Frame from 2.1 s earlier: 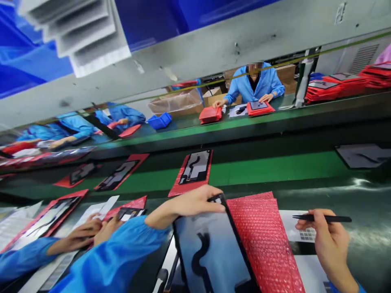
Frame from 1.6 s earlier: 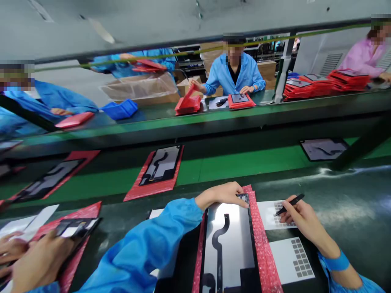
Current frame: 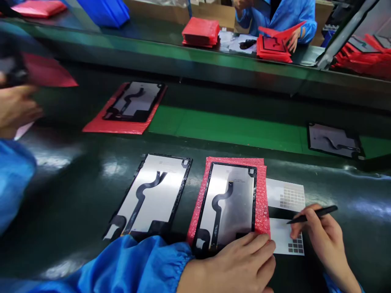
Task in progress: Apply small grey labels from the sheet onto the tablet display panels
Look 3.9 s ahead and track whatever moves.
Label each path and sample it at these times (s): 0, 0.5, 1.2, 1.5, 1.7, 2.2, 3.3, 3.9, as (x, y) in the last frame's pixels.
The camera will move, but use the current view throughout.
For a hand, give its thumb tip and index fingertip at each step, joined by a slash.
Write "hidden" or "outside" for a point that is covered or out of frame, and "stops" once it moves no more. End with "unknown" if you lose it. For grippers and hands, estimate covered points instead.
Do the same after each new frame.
black tweezers: (313, 214) (271, 186) (272, 187) (273, 187) (272, 186) (309, 188) (304, 188) (227, 174)
left hand: (275, 289)/(270, 257) (250, 231)/(251, 205) (250, 230)/(252, 202) (252, 230)/(253, 201) (251, 230)/(253, 202) (247, 223)/(252, 198) (240, 242)/(242, 212) (230, 238)/(233, 213)
right hand: (305, 208)/(298, 217) (265, 182)/(266, 188) (265, 183)/(265, 190) (265, 183)/(264, 190) (268, 181)/(268, 188) (301, 185)/(299, 190) (301, 181)/(297, 189) (216, 168)/(222, 178)

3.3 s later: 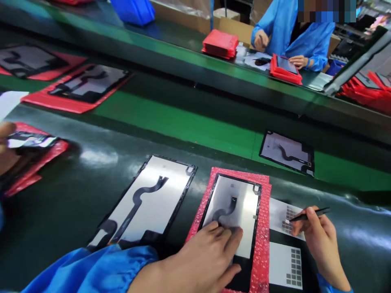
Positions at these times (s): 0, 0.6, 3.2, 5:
tablet display panel with flex cable: (230, 224) (230, 224) (204, 138) (169, 123)
tablet display panel with flex cable: (287, 153) (287, 153) (287, 153) (231, 236)
red bubble wrap sleeve: (231, 228) (231, 228) (201, 148) (168, 126)
black tweezers: (309, 215) (233, 190) hidden (316, 249)
left hand: (238, 268)/(242, 232) (226, 260)/(232, 231) (193, 116)/(186, 109) (237, 190)/(234, 186)
right hand: (306, 208)/(300, 214) (223, 182)/(226, 192) unknown

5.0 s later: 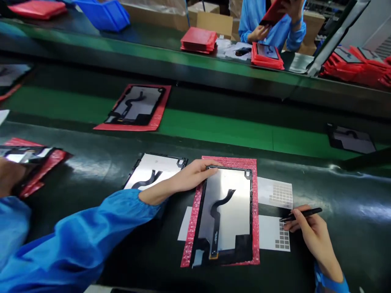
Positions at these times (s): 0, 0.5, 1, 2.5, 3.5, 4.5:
black tweezers: (301, 214) (300, 239) (301, 238) (271, 191) (298, 193) (291, 190)
left hand: (222, 172)/(222, 170) (248, 240)/(252, 224) (254, 280)/(265, 247) (250, 233)/(251, 208) (254, 225)/(250, 200) (264, 234)/(263, 203)
right hand: (294, 209)/(292, 214) (292, 234)/(290, 244) (292, 233)/(290, 238) (263, 186)/(264, 193) (291, 188)/(290, 193) (283, 185)/(284, 190)

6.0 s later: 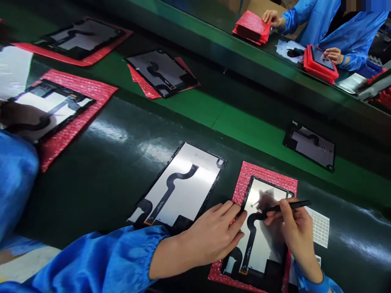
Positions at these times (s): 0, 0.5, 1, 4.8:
tablet display panel with flex cable: (309, 146) (309, 146) (309, 146) (275, 177)
black tweezers: (285, 207) (270, 196) (270, 195) (355, 286)
left hand: (243, 232)/(247, 215) (242, 226)/(246, 208) (243, 222)/(246, 202) (331, 229)/(318, 212)
right hand: (283, 199)/(279, 206) (263, 190)/(261, 195) (261, 189)/(259, 194) outside/(334, 282)

